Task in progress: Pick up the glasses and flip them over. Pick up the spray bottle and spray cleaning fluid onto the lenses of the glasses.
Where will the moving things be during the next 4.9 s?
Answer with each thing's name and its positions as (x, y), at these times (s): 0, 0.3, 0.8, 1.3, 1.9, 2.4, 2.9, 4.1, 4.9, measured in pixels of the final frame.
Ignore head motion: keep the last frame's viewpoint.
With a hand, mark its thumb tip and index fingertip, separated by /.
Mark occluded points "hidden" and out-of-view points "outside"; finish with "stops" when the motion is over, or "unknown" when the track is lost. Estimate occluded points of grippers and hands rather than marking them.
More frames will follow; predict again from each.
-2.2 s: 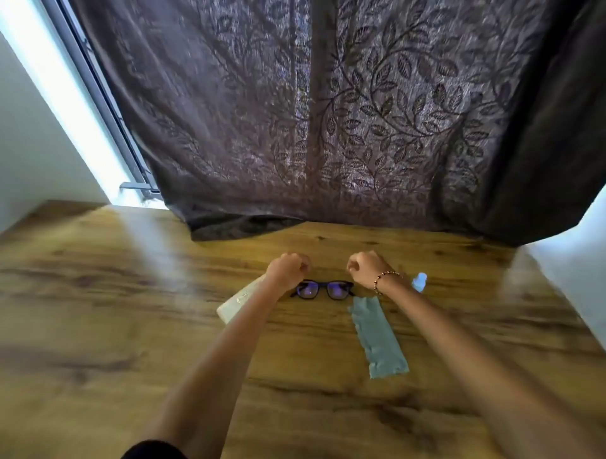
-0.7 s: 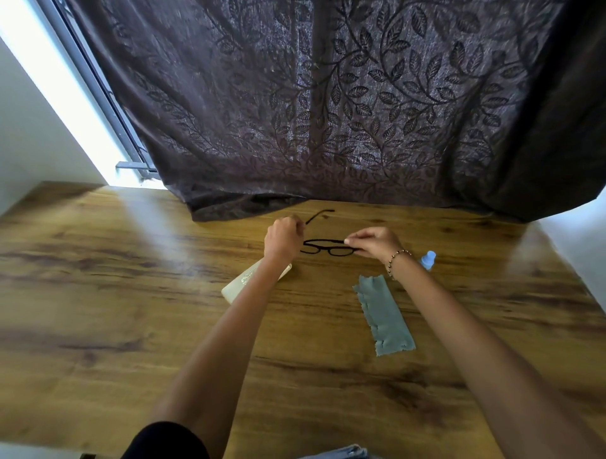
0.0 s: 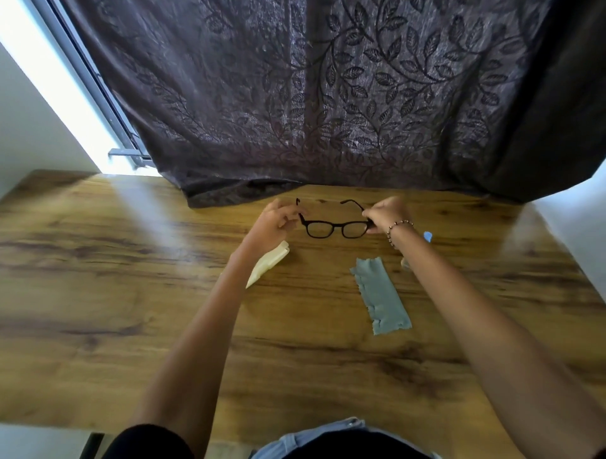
black-framed glasses: (337, 227) (342, 217) (369, 218) (357, 204) (352, 205) (343, 215) (342, 217) (339, 216) (336, 217)
small spray bottle with blue cap: (419, 248) (419, 248) (419, 248) (419, 248) (415, 240) (370, 224) (359, 232) (353, 225) (347, 228)
left hand: (293, 222)/(304, 215) (300, 208)/(311, 204) (334, 218)/(337, 207) (318, 205)/(320, 198) (310, 210)/(315, 211) (300, 225)/(308, 228) (299, 229)/(308, 226) (298, 227)/(308, 224) (299, 224)/(307, 223)
right hand: (362, 214)/(364, 220) (368, 205)/(371, 210) (393, 202)/(397, 205) (408, 215)/(410, 217) (409, 237)/(428, 220) (354, 228)/(356, 194) (348, 233)/(347, 204) (345, 229)/(340, 199) (343, 233)/(335, 201)

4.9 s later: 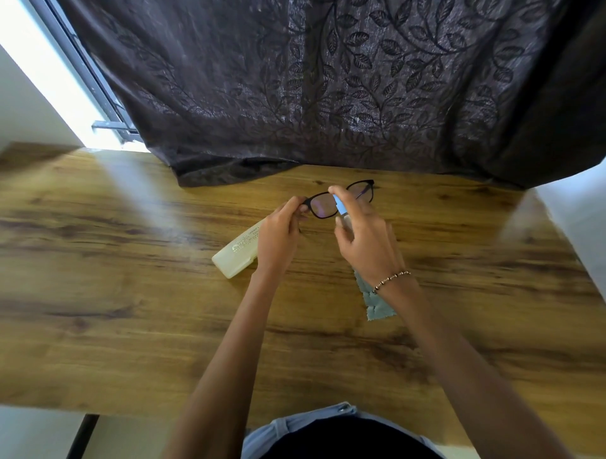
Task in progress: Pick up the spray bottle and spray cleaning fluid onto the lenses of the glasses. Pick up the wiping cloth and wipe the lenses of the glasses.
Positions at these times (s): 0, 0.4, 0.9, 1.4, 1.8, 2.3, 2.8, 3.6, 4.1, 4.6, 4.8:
black-framed glasses: (333, 201) (334, 200) (336, 198) (340, 198) (340, 199) (341, 199) (340, 198) (339, 198) (339, 198) (341, 198) (345, 194)
small spray bottle with blue cap: (345, 214) (346, 211) (355, 205) (379, 202) (381, 200) (381, 201) (414, 204) (418, 229) stops
grey-green wiping cloth: (376, 298) (376, 298) (376, 298) (376, 298) (376, 298) (376, 298) (376, 298) (376, 298) (373, 277) (370, 210) (347, 233)
left hand: (295, 207)/(303, 206) (295, 207)/(304, 206) (293, 208)/(301, 209) (290, 209)/(299, 211) (290, 211)/(299, 208) (290, 210)/(300, 209) (290, 210)/(300, 207) (290, 208)/(300, 204) (300, 206)/(301, 218) (315, 204)/(314, 218) (311, 199)/(312, 215)
right hand: (341, 218)/(333, 183) (344, 217)/(336, 180) (347, 213)/(348, 171) (374, 210)/(373, 172) (370, 203)/(372, 171) (375, 208)/(374, 171) (405, 209)/(425, 178) (395, 243)/(411, 252) (356, 251)/(362, 241) (358, 205)/(364, 174) (348, 218)/(341, 203)

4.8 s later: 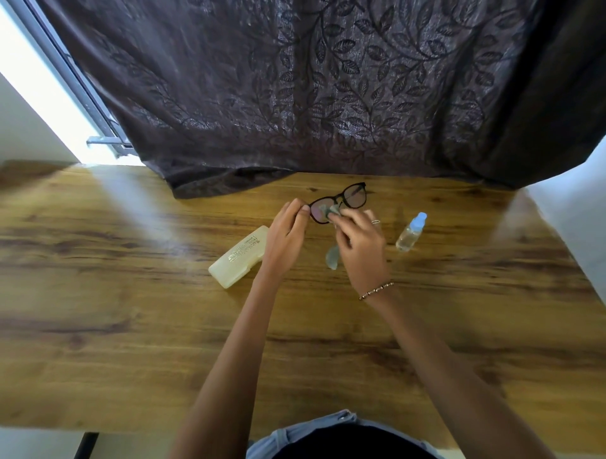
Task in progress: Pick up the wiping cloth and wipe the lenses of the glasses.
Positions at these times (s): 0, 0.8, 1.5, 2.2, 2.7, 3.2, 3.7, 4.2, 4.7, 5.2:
black-framed glasses: (338, 201) (335, 194) (328, 193) (325, 191) (325, 194) (322, 189) (324, 189) (320, 186) (311, 191) (319, 200)
grey-green wiping cloth: (333, 241) (329, 249) (319, 232) (319, 229) (317, 212) (314, 232) (315, 199) (315, 216) (332, 206) (345, 216)
left hand: (304, 207)/(306, 222) (300, 199)/(305, 214) (294, 199)/(300, 215) (290, 199)/(298, 214) (290, 202)/(297, 213) (286, 199)/(294, 212) (287, 196)/(295, 211) (283, 197)/(292, 210) (272, 199)/(280, 214) (279, 208)/(286, 220)
right hand: (342, 224)/(334, 209) (339, 221)/(333, 196) (331, 221)/(327, 198) (327, 219)/(324, 195) (318, 232)/(306, 210) (315, 223)/(307, 197) (314, 226)/(303, 204) (313, 225)/(305, 194) (346, 199)/(341, 182) (351, 192)/(354, 179)

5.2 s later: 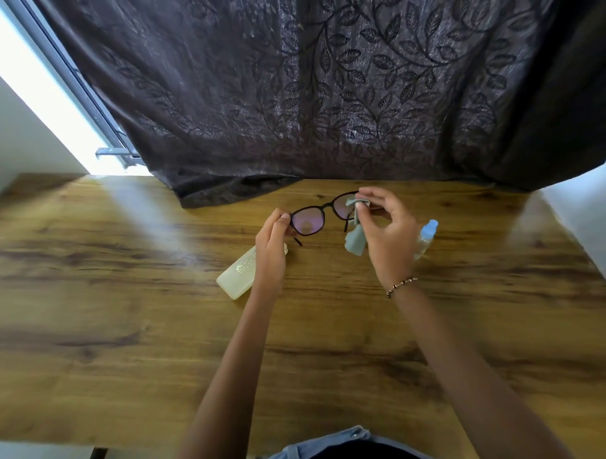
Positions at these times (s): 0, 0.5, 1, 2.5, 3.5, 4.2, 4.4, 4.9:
black-framed glasses: (328, 210) (330, 214) (331, 209) (329, 211) (324, 216) (318, 217) (317, 211) (316, 216)
grey-green wiping cloth: (356, 232) (350, 229) (359, 221) (354, 221) (342, 214) (338, 208) (333, 231) (335, 222)
left hand: (287, 218)/(294, 231) (291, 215)/(307, 225) (326, 201)/(328, 219) (322, 203)/(324, 222) (319, 206)/(320, 224) (312, 207)/(311, 225) stops
right hand: (360, 202)/(362, 189) (355, 206)/(364, 199) (362, 198)/(362, 187) (342, 220)/(356, 194) (334, 222)/(340, 195) (327, 226)/(327, 204) (339, 219)/(340, 202) (323, 228)/(328, 209)

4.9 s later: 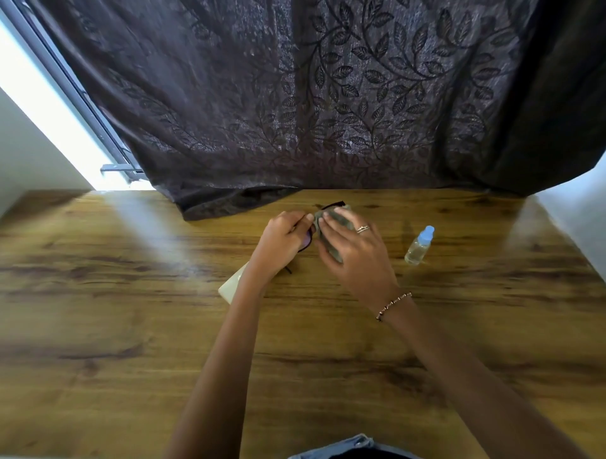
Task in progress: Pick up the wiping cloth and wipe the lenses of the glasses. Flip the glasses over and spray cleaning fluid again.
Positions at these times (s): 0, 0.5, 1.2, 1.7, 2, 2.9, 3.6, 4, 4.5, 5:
black-framed glasses: (314, 225) (313, 228) (315, 220) (321, 230) (317, 229) (314, 221) (329, 219) (338, 222) stops
small spray bottle with blue cap: (419, 246) (419, 246) (419, 246) (419, 246) (419, 246) (419, 246) (394, 250) (356, 240) (345, 238) (345, 236)
grey-green wiping cloth: (332, 230) (329, 210) (355, 259) (357, 288) stops
left hand: (309, 216)/(310, 235) (311, 215)/(312, 235) (303, 214)/(308, 231) (311, 223)/(316, 236) (305, 223)/(313, 228) (287, 212)/(283, 205) (298, 216)/(295, 209) (308, 222)/(305, 218) stops
right hand: (321, 236)/(326, 218) (335, 234)/(329, 208) (369, 238)/(362, 236) (373, 233)/(385, 205) (367, 211)/(361, 204) (426, 212)/(449, 190) (397, 236)/(399, 214) (341, 239)/(344, 215) (343, 245)/(333, 207) (342, 239)/(336, 207)

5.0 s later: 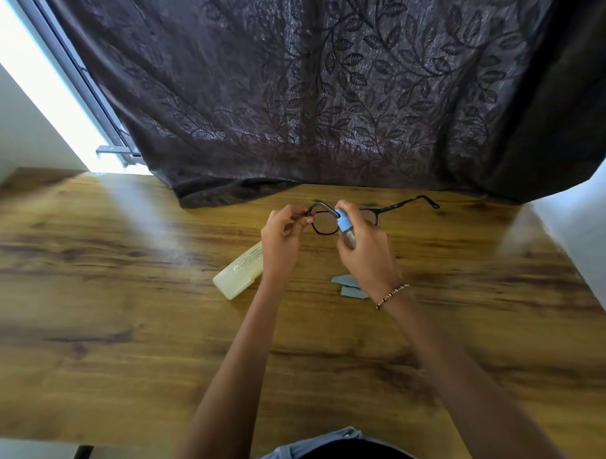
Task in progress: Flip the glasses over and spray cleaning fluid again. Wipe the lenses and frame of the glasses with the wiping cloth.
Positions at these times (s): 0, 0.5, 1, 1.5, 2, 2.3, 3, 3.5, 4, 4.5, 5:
small spray bottle with blue cap: (347, 230) (349, 229) (342, 231) (369, 222) (383, 229) (379, 232) (381, 230) (415, 248) (414, 256) stops
right hand: (341, 235)/(337, 202) (344, 232)/(337, 196) (337, 234)/(332, 199) (362, 227)/(359, 193) (379, 234)/(375, 201) (375, 234)/(370, 202) (377, 234)/(373, 202) (403, 245)/(414, 241) (402, 252)/(428, 240) (355, 282)/(357, 273) (346, 272)/(349, 261)

